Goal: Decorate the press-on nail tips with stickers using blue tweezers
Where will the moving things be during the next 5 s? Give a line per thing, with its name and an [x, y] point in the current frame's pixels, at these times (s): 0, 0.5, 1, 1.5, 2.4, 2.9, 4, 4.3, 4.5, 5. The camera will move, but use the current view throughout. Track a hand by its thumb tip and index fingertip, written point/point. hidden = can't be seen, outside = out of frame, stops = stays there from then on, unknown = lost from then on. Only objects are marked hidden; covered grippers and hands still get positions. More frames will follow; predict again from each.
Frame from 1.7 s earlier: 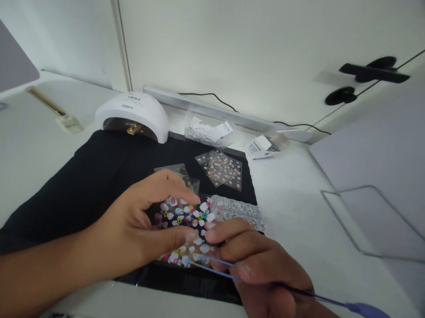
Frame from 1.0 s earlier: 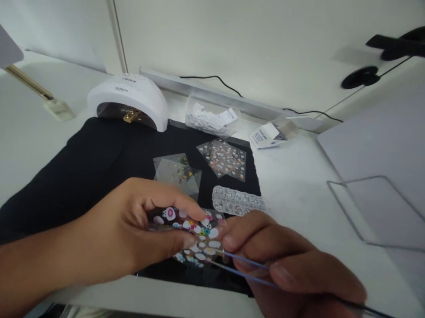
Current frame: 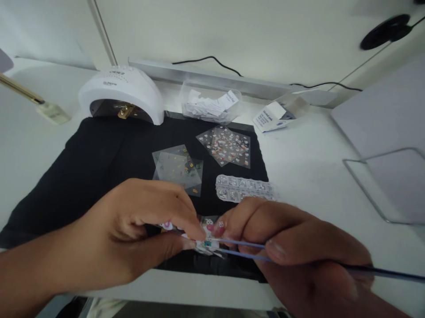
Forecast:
blue tweezers: hidden hidden hidden [314, 241] [286, 232] [273, 224] [266, 220] stops
white and multicolour sticker sheet: [199, 235] [199, 237] [193, 242] [187, 235] [174, 164] stops
left hand: [198, 234]/[216, 252] [198, 234]/[211, 253] [195, 235]/[206, 246] [194, 232]/[202, 224] [188, 241]/[202, 209] [195, 239]/[203, 230] [196, 235]/[200, 227] [194, 240]/[199, 232] [195, 241]/[202, 235] [199, 240]/[203, 235]

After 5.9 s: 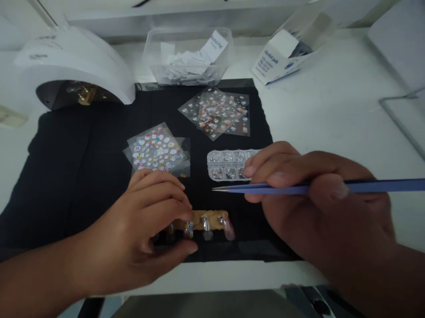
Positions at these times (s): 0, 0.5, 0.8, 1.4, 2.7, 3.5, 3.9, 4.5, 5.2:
left hand: [189, 232]/[191, 224] [193, 234]/[194, 228] [193, 233]/[194, 227] [193, 234]/[189, 226] [157, 160]/[150, 142] [199, 277]/[205, 128] [215, 228]/[223, 118] [199, 242]/[209, 188] [215, 250]/[239, 225]
right hand: [316, 162]/[280, 183] [303, 149]/[279, 177] [313, 152]/[285, 179] [314, 146]/[287, 178] unknown

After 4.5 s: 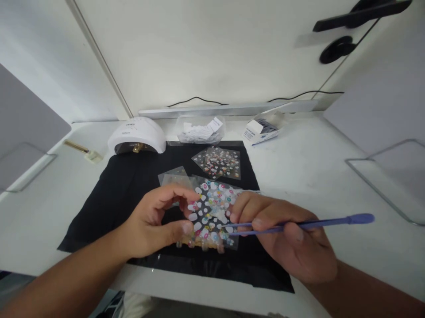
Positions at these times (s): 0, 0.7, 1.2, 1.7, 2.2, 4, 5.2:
blue tweezers: [299, 226] [299, 221] [300, 238] [295, 232] [308, 205] [308, 198] [292, 203]
white and multicolour sticker sheet: [214, 212] [221, 208] [216, 200] [217, 198] [172, 156] stops
left hand: [193, 225]/[198, 200] [203, 243]/[212, 221] [201, 232]/[212, 210] [205, 243]/[213, 215] [170, 166]/[166, 157] unknown
right hand: [295, 226]/[251, 229] [304, 219]/[260, 222] [294, 244]/[250, 240] [291, 232]/[253, 230] [302, 189]/[267, 193] [285, 189]/[260, 185] [280, 196]/[251, 194]

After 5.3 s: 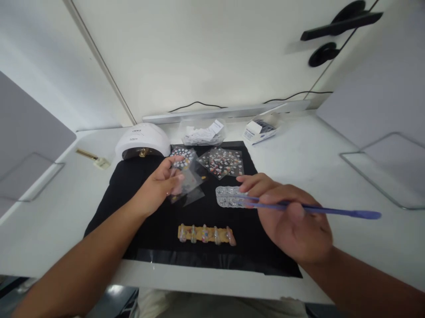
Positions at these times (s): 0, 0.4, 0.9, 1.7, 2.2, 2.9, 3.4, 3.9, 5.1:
blue tweezers: [305, 209] [256, 212] [263, 193] [262, 207] [260, 204] [258, 214] [257, 213] [257, 214] [255, 211]
clear sheet with sparse orange stickers: [191, 175] [190, 183] [206, 175] [204, 178] [205, 179] [207, 185] [206, 184] [207, 184] [200, 189]
left hand: [186, 171]/[188, 166] [192, 183]/[178, 158] [197, 209]/[189, 167] [199, 208]/[208, 194] [203, 216]/[210, 196] [208, 218]/[209, 209] [203, 216]/[207, 214] [201, 218]/[209, 218] [206, 219]/[209, 211]
right hand: [293, 202]/[260, 202] [256, 214]/[221, 216] [267, 186]/[243, 188] [267, 214]/[235, 209] [266, 207]/[233, 208] [267, 223]/[233, 215] [265, 219]/[234, 222] [268, 222]/[236, 223] [265, 217]/[234, 214]

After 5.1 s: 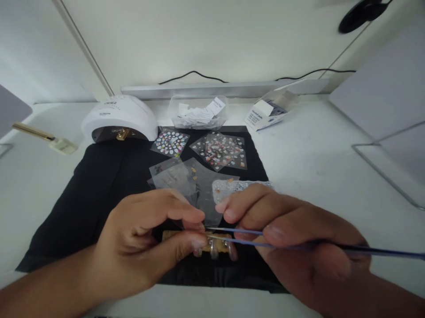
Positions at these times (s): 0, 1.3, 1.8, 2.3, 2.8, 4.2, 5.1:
blue tweezers: [315, 246] [332, 263] [264, 204] [248, 203] [245, 201] [248, 199] [252, 195]
clear sheet with sparse orange stickers: [197, 190] [176, 170] [184, 164] stops
left hand: [203, 234]/[210, 225] [167, 199]/[170, 171] [205, 256]/[208, 242] [211, 253]/[203, 250] [211, 251]/[205, 249] [210, 251]/[207, 253] [210, 241]/[210, 247]

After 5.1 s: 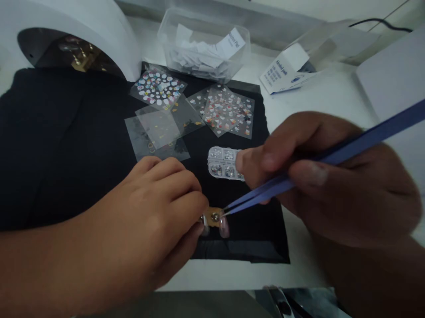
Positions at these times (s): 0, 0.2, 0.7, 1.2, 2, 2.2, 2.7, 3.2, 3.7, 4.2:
blue tweezers: hidden hidden [349, 142] [364, 141] [361, 143] [374, 142] [380, 142] [393, 130] [288, 115] [268, 110]
clear sheet with sparse orange stickers: [169, 121] [169, 121] [169, 121] [169, 121] [169, 121] [169, 121] [169, 121] [208, 113] [200, 110] hidden
left hand: [205, 216]/[202, 221] [204, 213]/[203, 220] [206, 225]/[205, 221] [204, 216]/[214, 212] [133, 99]/[133, 94] [157, 116]/[155, 96] [170, 125]/[166, 109] [175, 138]/[176, 116] [179, 135]/[178, 114] [185, 136]/[191, 105]

